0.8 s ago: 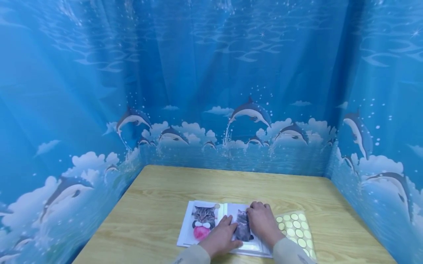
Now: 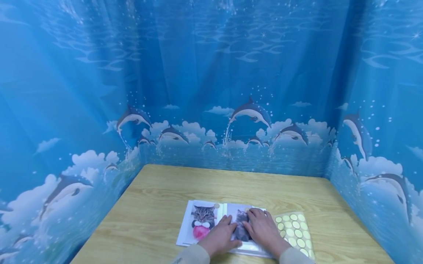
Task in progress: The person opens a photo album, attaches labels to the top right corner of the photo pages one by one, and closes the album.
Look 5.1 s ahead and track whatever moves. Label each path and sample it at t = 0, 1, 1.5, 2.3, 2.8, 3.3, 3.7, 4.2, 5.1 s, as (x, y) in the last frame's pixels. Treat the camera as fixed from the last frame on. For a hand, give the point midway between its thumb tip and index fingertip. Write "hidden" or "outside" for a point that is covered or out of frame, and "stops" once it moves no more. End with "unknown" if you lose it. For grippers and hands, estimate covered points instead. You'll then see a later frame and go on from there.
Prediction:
right hand: (245, 217) (243, 213) (243, 218) (246, 215) (256, 215) unknown

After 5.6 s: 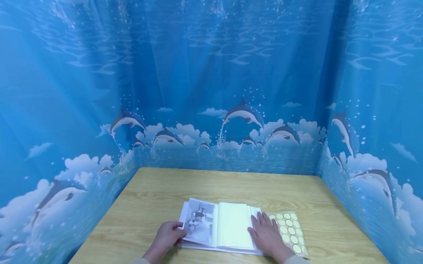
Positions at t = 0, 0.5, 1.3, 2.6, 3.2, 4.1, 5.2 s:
sheet of round labels: (289, 232) (289, 232) (289, 232) (282, 234) (280, 227) (275, 214) (270, 210)
left hand: (184, 230) (181, 235) (209, 221) (277, 245) (275, 229) (270, 229) (263, 223)
right hand: (251, 223) (253, 221) (294, 220) (293, 231) (287, 221) (284, 208) (277, 206)

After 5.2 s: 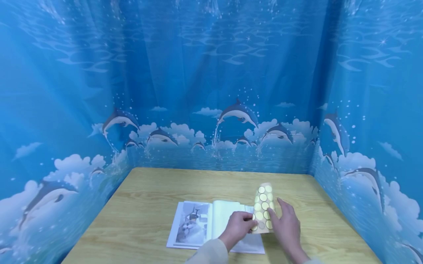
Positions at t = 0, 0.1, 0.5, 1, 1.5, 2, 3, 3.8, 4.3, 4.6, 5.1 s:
sheet of round labels: (264, 209) (261, 205) (257, 200) (253, 199) (252, 198) (252, 199) (256, 209) (267, 224) stops
round gold label: hidden hidden hidden hidden hidden (252, 222) (274, 208) (260, 207) (245, 206) (234, 206) (218, 204)
left hand: (257, 222) (255, 219) (252, 213) (254, 215) (252, 215) (252, 215) (251, 221) (244, 218) (223, 217) (209, 221) (198, 227)
right hand: (271, 205) (266, 209) (255, 218) (253, 219) (253, 219) (254, 220) (275, 205) (262, 206) (247, 205) (237, 205) (221, 205)

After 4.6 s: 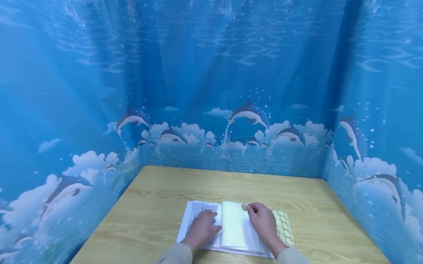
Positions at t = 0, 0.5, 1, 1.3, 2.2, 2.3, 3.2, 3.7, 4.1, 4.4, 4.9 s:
round gold label: (244, 208) (228, 205) (219, 203) (216, 203) hidden hidden hidden hidden (214, 207) stops
left hand: (218, 222) (207, 227) (205, 230) (205, 231) (204, 230) (204, 230) (204, 230) (203, 230) (204, 230) (204, 231) (200, 226)
right hand: (247, 207) (230, 206) (220, 202) (218, 202) (211, 214) (211, 215) (206, 214) (209, 216) (212, 218) (216, 219) (232, 219)

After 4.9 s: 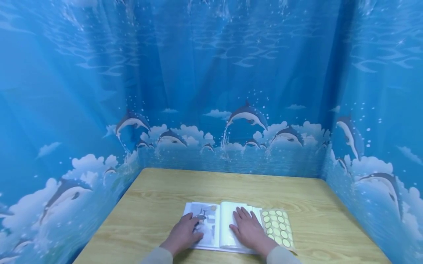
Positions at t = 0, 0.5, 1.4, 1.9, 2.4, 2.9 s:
left hand: (200, 228) (190, 220) (185, 214) (184, 211) (199, 201) unknown
right hand: (232, 219) (254, 225) (259, 230) stops

